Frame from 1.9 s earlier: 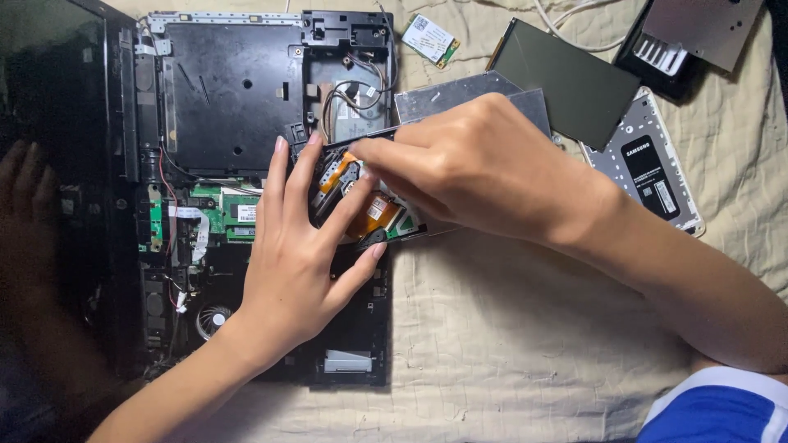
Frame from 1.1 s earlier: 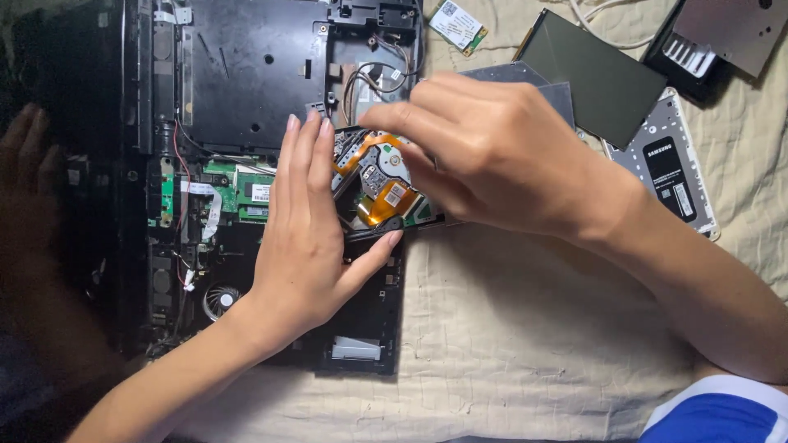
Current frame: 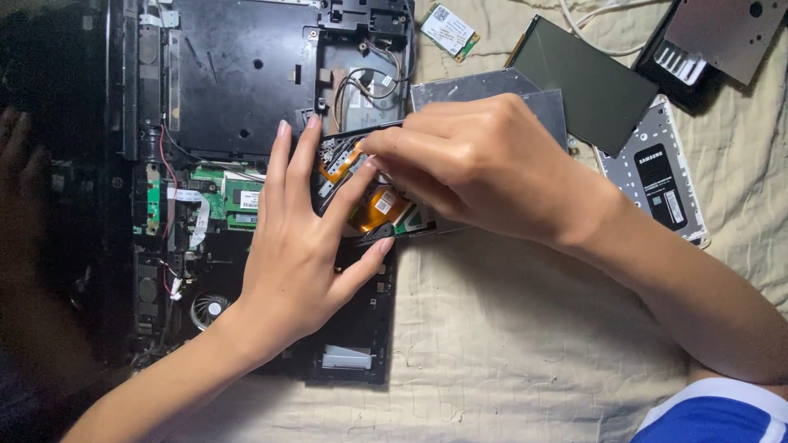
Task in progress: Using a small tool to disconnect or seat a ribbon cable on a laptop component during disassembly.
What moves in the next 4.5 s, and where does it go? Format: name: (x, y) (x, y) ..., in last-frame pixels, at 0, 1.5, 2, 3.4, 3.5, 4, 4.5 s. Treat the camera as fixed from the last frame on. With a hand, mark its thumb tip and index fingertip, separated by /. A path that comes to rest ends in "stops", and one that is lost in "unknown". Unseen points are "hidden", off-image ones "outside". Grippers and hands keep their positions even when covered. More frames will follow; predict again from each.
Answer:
right hand: (380, 159)/(377, 150) (400, 154)/(354, 113) (389, 166)/(356, 143) (405, 153)/(377, 128) (383, 158)/(380, 132) (399, 149)/(376, 140) (400, 152)/(371, 140)

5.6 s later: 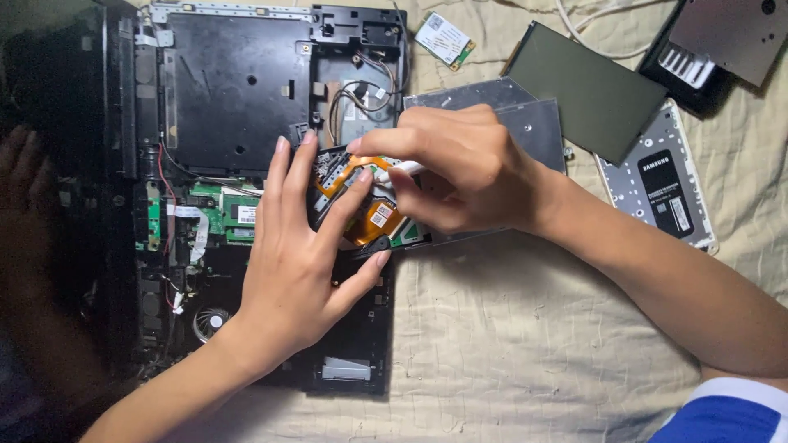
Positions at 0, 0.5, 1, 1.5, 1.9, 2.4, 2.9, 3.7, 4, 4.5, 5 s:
right hand: (398, 157)/(360, 151) (393, 154)/(361, 148) (382, 162)/(367, 157) (376, 174)/(370, 159) (377, 176)/(367, 163) (378, 172)/(366, 165) (381, 165)/(365, 163) (383, 165)/(363, 165) (385, 164)/(366, 161) (393, 172)/(361, 159) (383, 168)/(364, 165)

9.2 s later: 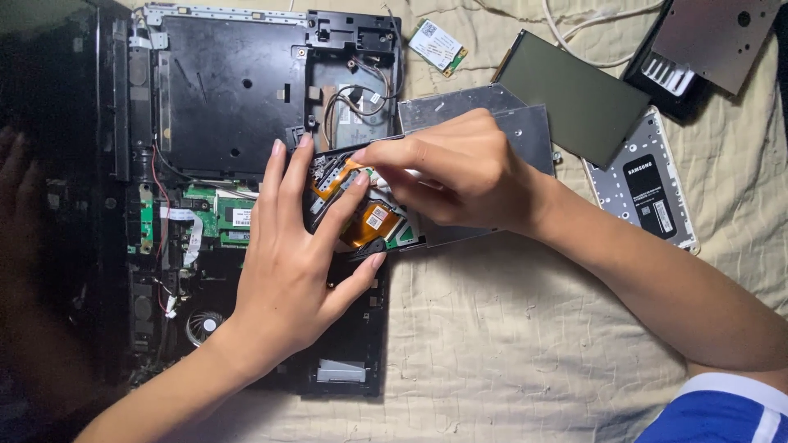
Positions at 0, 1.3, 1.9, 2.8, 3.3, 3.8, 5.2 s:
left hand: (380, 253)/(366, 177) (382, 254)/(366, 174) (380, 252)/(367, 173) (379, 253)/(349, 167) (380, 253)/(351, 168) stops
right hand: (384, 167)/(363, 163) (392, 169)/(365, 166) (382, 173)/(362, 163) (371, 164)/(353, 158) (369, 175)/(357, 162) (366, 179)/(361, 165) (376, 182)/(349, 164)

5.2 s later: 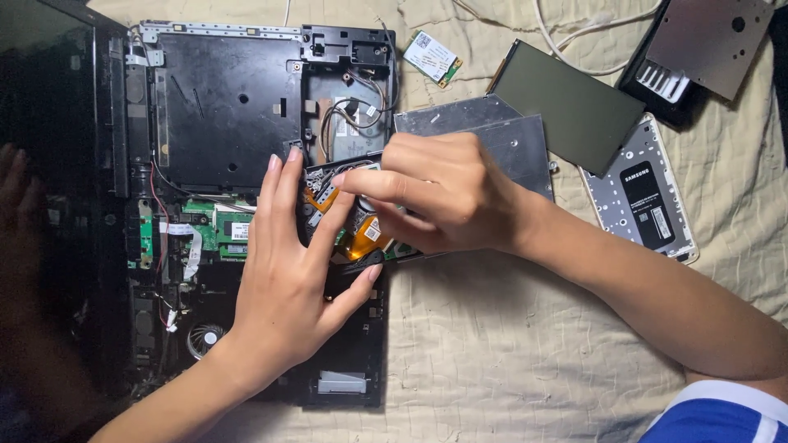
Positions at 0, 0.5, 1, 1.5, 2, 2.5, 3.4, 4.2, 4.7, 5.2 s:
right hand: (371, 198)/(344, 181) (370, 191)/(345, 175) (367, 187)/(351, 174) (376, 182)/(356, 177) stops

